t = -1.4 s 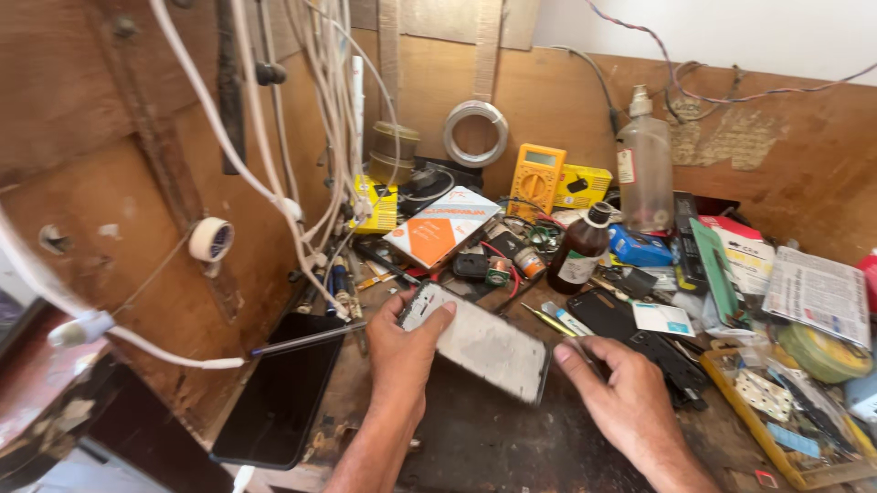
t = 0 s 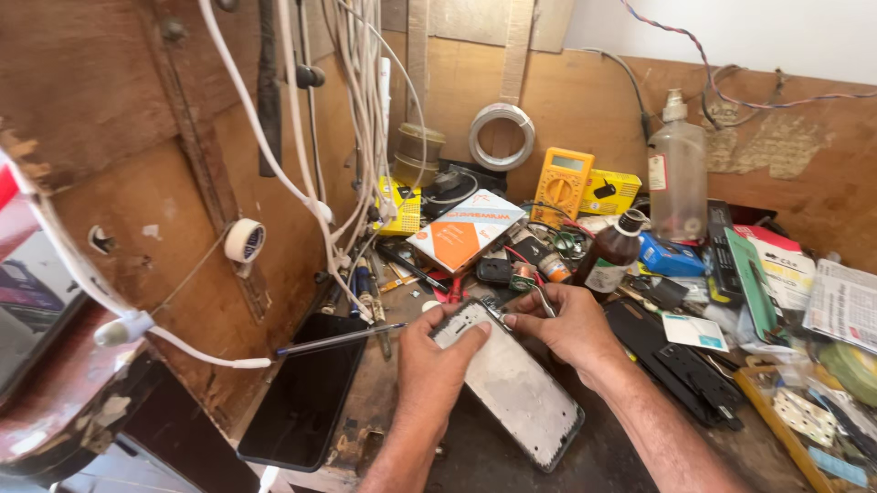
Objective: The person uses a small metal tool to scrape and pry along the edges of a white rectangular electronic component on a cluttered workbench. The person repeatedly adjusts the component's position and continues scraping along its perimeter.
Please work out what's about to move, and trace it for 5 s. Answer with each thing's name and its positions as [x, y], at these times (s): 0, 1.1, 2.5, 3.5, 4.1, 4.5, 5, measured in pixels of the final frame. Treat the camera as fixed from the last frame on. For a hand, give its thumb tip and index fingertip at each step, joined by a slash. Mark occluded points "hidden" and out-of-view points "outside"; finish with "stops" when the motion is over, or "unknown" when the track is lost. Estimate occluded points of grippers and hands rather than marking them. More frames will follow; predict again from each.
phone frame with white-grey panel: [507, 383] [484, 316] stops
small metal scraping tool: [528, 304] [589, 350] [572, 343] stops
left hand: [484, 329]/[474, 319] [512, 322]/[493, 299] [512, 325]/[494, 306] [515, 325]/[497, 299] stops
right hand: [509, 321]/[516, 312] [589, 350]/[589, 336] [569, 346]/[573, 340] [567, 347]/[569, 341] [562, 339]/[568, 337] [562, 338]/[569, 336] [568, 343]/[571, 337]

